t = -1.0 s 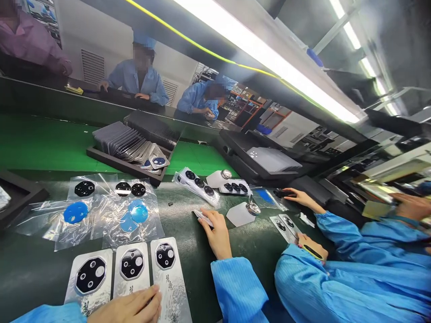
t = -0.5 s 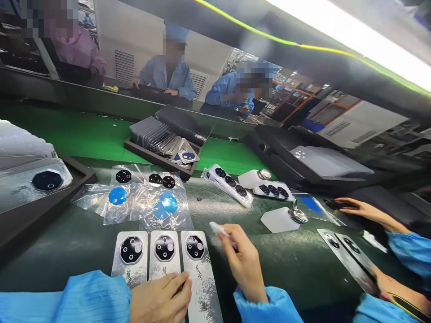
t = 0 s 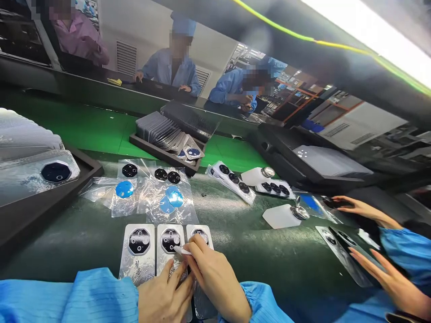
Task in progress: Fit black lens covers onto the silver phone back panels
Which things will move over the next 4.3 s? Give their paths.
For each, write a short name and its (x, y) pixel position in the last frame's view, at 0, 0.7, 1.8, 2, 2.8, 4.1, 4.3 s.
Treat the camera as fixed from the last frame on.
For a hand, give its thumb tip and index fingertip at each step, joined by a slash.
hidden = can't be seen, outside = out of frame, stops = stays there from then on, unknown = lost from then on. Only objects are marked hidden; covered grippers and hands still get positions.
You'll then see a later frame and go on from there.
white wipe with thin black tool: (183, 251) (177, 251) (179, 250) (178, 248) (177, 242) (176, 240) (179, 239)
right hand: (189, 251)/(184, 255) (189, 253)/(183, 256) (189, 254)/(185, 254) (188, 253)/(185, 254) (181, 243)/(181, 245) (181, 240)/(180, 243) (183, 240)/(182, 244)

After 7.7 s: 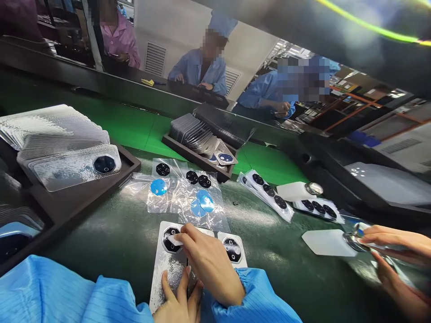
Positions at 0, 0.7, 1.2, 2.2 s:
white wipe with thin black tool: (175, 240) (173, 241) (175, 239) (273, 224)
right hand: (187, 241)/(178, 242) (185, 243)/(176, 244) (187, 242)/(177, 243) (277, 221)/(271, 219)

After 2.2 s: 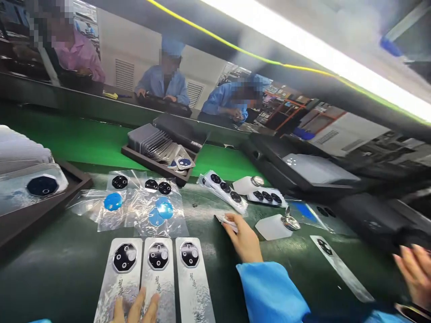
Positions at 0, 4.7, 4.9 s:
small piece of clear film: hidden (231, 300) (229, 259)
right hand: (229, 220)/(226, 219) (235, 291)/(234, 290) (228, 262)/(229, 258)

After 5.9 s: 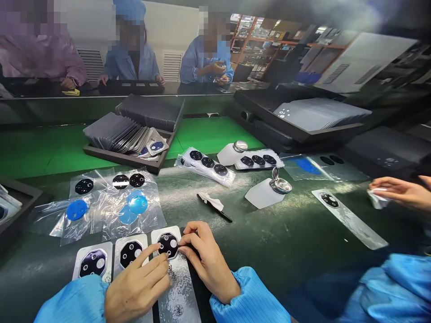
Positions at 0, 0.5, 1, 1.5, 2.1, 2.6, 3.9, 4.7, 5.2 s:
small piece of clear film: (176, 248) (167, 253) (166, 254) (166, 253) (167, 252) (167, 251) (184, 242) (179, 236) (164, 240)
left hand: (166, 275)/(166, 281) (165, 272)/(164, 282) (164, 271)/(164, 282) (165, 270)/(164, 281) (165, 271)/(163, 284) (164, 270)/(163, 284) (163, 280)/(164, 280) (156, 268)/(158, 275) (158, 268)/(159, 272)
right hand: (185, 244)/(181, 246) (178, 245)/(172, 251) (178, 244)/(170, 250) (176, 244)/(170, 250) (175, 244)/(171, 250) (176, 243)/(170, 249) (183, 237)/(188, 238) (180, 237)/(179, 230) (175, 240)/(166, 243)

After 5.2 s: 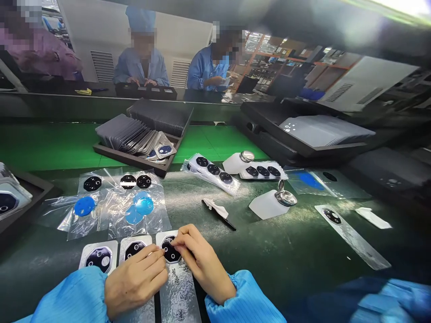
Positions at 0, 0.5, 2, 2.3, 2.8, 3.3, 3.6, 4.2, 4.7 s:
small piece of clear film: (170, 242) (164, 249) (164, 250) (164, 250) (182, 233) (184, 241) (186, 239) (155, 251) (134, 269)
right hand: (181, 243)/(172, 245) (174, 245)/(168, 249) (172, 244)/(166, 248) (172, 242)/(167, 247) (187, 231)/(178, 233) (186, 235)/(191, 245) (191, 234)/(186, 245) (162, 253)/(156, 253) (144, 264)/(136, 268)

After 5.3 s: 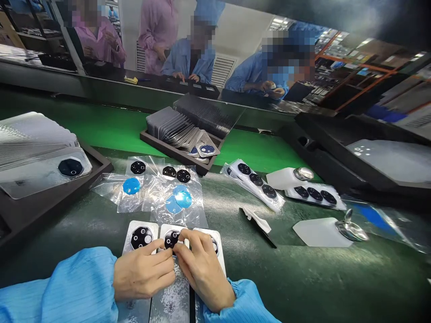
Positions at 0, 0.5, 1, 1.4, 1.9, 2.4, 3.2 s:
small piece of clear film: (172, 250) (174, 250) (174, 250) (175, 249) (174, 249) (196, 244) (192, 230)
left hand: (170, 268)/(166, 273) (169, 267)/(166, 274) (169, 266)/(165, 274) (169, 266)/(166, 273) (169, 265)/(166, 273) (168, 268)/(166, 274) (165, 259)/(165, 263)
right hand: (183, 247)/(176, 249) (182, 246)/(177, 250) (182, 246)/(177, 251) (183, 246)/(178, 251) (185, 243)/(177, 246) (200, 236)/(200, 234) (195, 234)/(191, 232)

